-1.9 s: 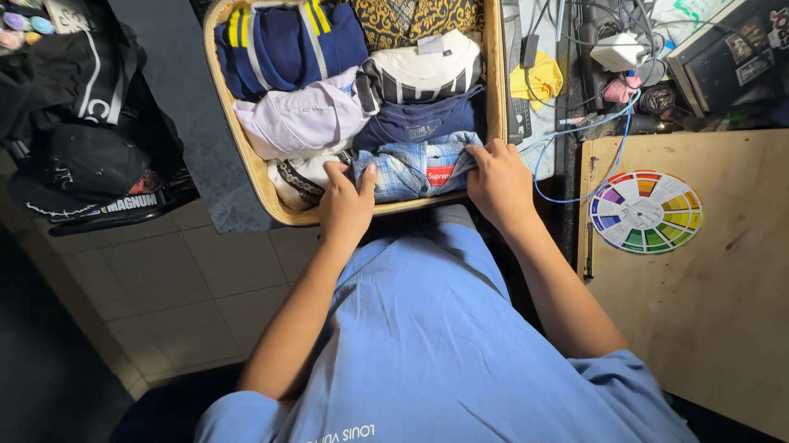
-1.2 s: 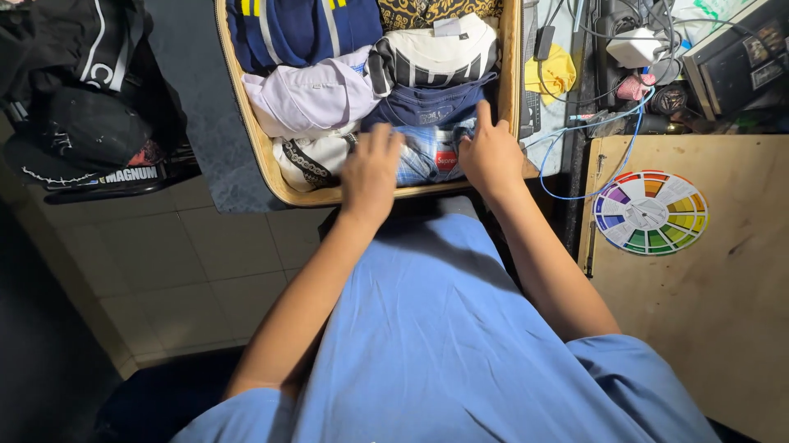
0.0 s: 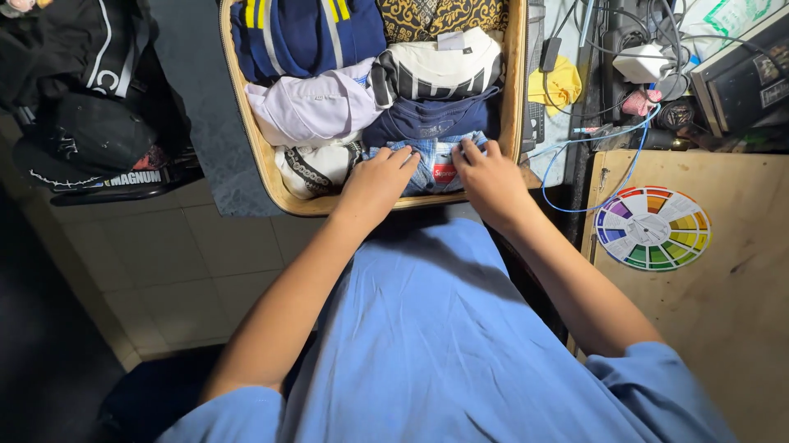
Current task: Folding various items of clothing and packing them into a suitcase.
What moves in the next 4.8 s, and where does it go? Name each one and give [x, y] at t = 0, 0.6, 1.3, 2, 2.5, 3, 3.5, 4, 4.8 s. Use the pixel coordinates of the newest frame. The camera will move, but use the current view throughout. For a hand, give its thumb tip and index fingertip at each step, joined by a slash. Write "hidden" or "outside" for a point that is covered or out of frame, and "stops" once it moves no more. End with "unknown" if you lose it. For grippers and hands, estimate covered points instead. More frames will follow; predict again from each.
blue plaid Supreme shirt: [430, 165] [450, 160] [435, 158] [442, 163] stops
red shorts: hidden hidden [456, 338] [456, 338] [456, 338] [441, 322] [456, 358] [520, 317] [594, 138]
left hand: [399, 177]/[416, 155] [392, 171]/[413, 152] [404, 181]/[417, 167] [414, 228]/[440, 216] [431, 331]/[441, 327] [409, 335]/[420, 330] [431, 340]/[444, 321] [465, 290]/[473, 281] [558, 171]/[537, 135]
right hand: [472, 175]/[458, 146] [485, 192]/[482, 178] [453, 185]/[477, 154] [445, 271]/[476, 266] [432, 361]/[443, 365] [446, 371]/[451, 383] [453, 403]/[465, 398] [529, 406]/[560, 377] [670, 204]/[704, 176]

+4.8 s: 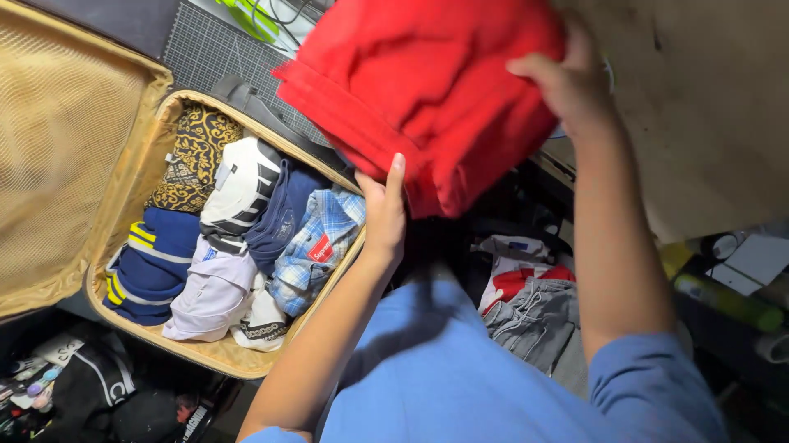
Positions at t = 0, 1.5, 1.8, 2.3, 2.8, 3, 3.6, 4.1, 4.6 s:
red shorts: [425, 86] [500, 146] stops
grey folded jeans: [536, 330] [521, 310] [540, 325] [580, 379] [460, 117] [432, 87] stops
red graphic T-shirt: [528, 278] [528, 278] [528, 278] [528, 278] [528, 278] [528, 278] [528, 278] [532, 322] [567, 357]
left hand: [400, 165]/[373, 144] [483, 337]/[483, 336] [472, 323]/[472, 320] [482, 285]/[475, 201] [398, 63]/[370, 3] [382, 65]/outside [467, 236]/[485, 214] [495, 349]/[502, 343] [483, 343]/[490, 339]
right hand: [525, 78]/[529, 18] [538, 347]/[547, 362] [564, 371]/[563, 383] [642, 424]/outside [554, 142]/[566, 152] [482, 131]/[500, 121] [509, 313]/[517, 311] [495, 351]/[498, 354] [537, 360]/[536, 369]

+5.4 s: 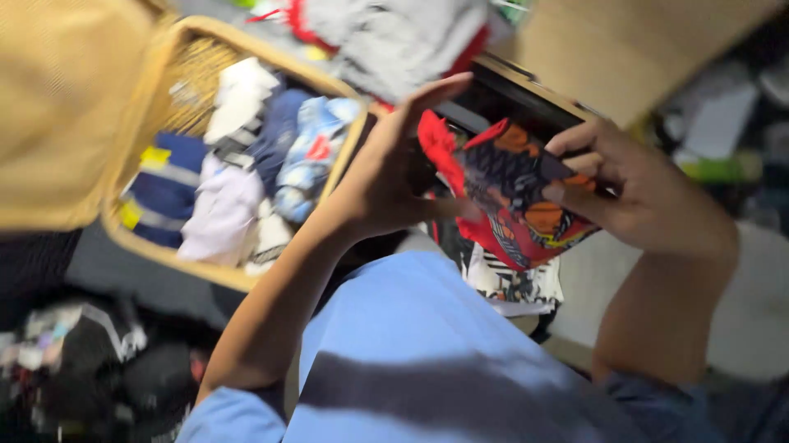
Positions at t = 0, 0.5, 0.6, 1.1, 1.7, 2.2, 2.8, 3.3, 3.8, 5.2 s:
red graphic T-shirt: [512, 191] [159, 242] [132, 203] outside [136, 210] [157, 207] [163, 207] [166, 200] [142, 202] [130, 183]
left hand: [466, 196]/[451, 88] [201, 255]/[187, 215] [131, 237]/[100, 208] [74, 269]/[45, 243] [314, 257]/[306, 251] [320, 231]/[299, 223] [306, 225]/[296, 213] [300, 216]/[294, 208] [307, 208]/[284, 207] [284, 194]/[248, 184]
right hand: [557, 192]/[558, 153] [367, 166]/[335, 145] [315, 104]/[298, 92] [136, 85]/[88, 88] [338, 190]/[324, 188] [314, 182]/[314, 177] [323, 190]/[314, 184] [311, 184]/[295, 184] [304, 197]/[294, 188] [270, 175]/[263, 162]

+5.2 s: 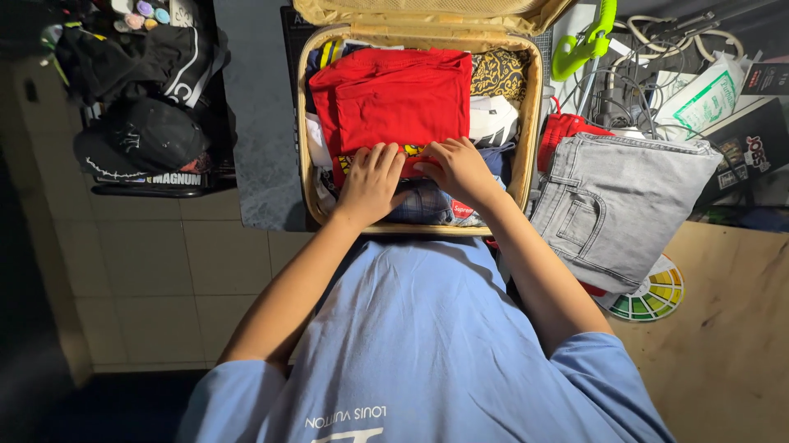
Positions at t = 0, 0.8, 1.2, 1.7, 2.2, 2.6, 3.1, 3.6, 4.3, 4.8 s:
red graphic T-shirt: [394, 108] [393, 97] [394, 95] [390, 98] [396, 84] [442, 88] [401, 111] [344, 177] [350, 205] [380, 197]
left hand: [404, 187]/[402, 155] [411, 138]/[402, 120] [417, 144]/[409, 115] [404, 141]/[406, 117] [418, 103]/[407, 79] [424, 95]/[420, 89] [380, 134]/[381, 109] [319, 161]/[328, 149] [337, 222]/[324, 184] [384, 221]/[376, 175]
right hand: [418, 170]/[426, 158] [436, 153]/[449, 118] [435, 140]/[443, 108] [435, 103]/[444, 81] [484, 92]/[500, 69] [440, 117]/[448, 85] [388, 174]/[404, 111] [380, 218]/[376, 159] [389, 224]/[387, 199] [406, 192]/[413, 170]

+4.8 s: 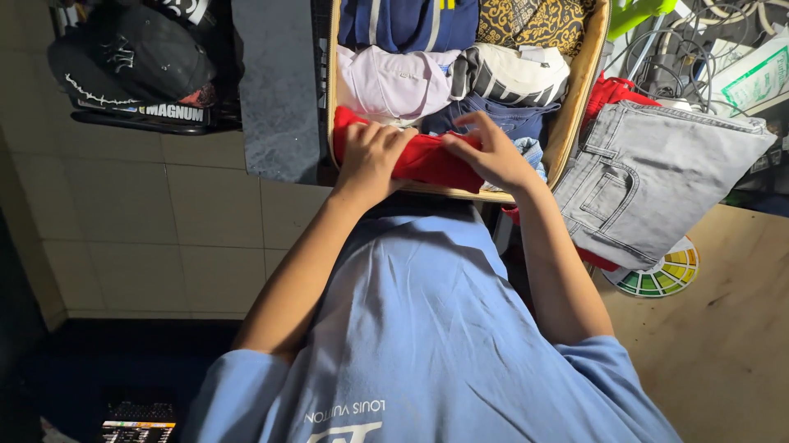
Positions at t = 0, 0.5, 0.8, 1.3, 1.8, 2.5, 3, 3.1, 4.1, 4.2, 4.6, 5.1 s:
red graphic T-shirt: [413, 155] [399, 151] [395, 148] [384, 143] [375, 142] [383, 142] [377, 146] [381, 151] [373, 166] [373, 164] [384, 163] [389, 162]
left hand: [413, 181]/[413, 128] [447, 192]/[457, 125] [423, 156]/[452, 139] [424, 153]/[438, 139] [418, 175]/[415, 157] [370, 155]/[370, 116] [366, 154]/[368, 132] [364, 157]/[366, 127] [371, 165]/[359, 139] [370, 169]/[356, 135] [366, 159]/[371, 147] [379, 166]/[363, 130]
right hand: [444, 151]/[449, 128] [451, 140]/[437, 140] [457, 141]/[459, 130] [421, 173]/[438, 131] [434, 174]/[442, 147] [427, 173]/[425, 129] [408, 172]/[390, 133] [407, 172]/[392, 133] [385, 161]/[378, 144] [394, 162]/[380, 139] [420, 171]/[406, 145] [423, 174]/[414, 141]

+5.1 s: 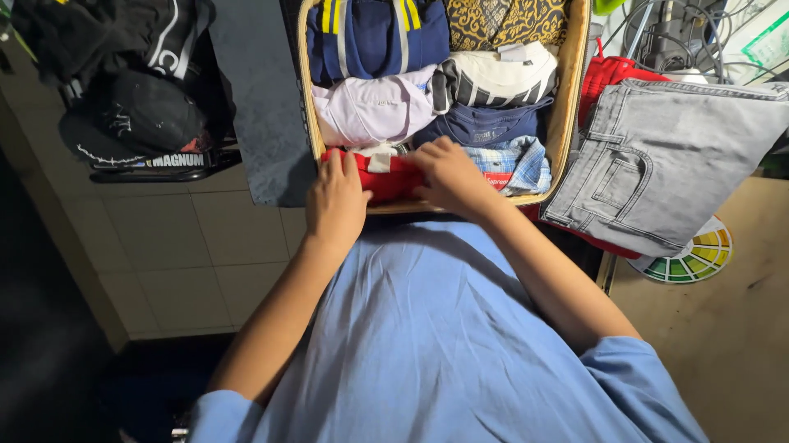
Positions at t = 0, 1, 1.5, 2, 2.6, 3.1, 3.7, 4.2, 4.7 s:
red graphic T-shirt: [385, 176] [387, 169] [396, 164] [383, 153] [383, 153] [383, 153] [383, 153] [383, 153] hidden
white Adidas graphic T-shirt: hidden hidden [476, 339] [476, 339] [438, 324] [431, 315] [495, 405] [555, 272] [469, 167]
left hand: [374, 184]/[353, 151] [386, 169]/[390, 159] [407, 190]/[412, 161] [483, 326]/[497, 324] [462, 376]/[472, 373] [481, 349]/[491, 344] [506, 331]/[519, 325] [457, 148]/[501, 184] [360, 129]/[410, 129]
right hand: [418, 186]/[404, 156] [428, 181]/[418, 157] [429, 218]/[433, 197] [456, 326]/[470, 324] [405, 338]/[406, 344] [409, 341]/[406, 339] outside/[528, 439] [630, 422]/[635, 404] [593, 202]/[601, 157]

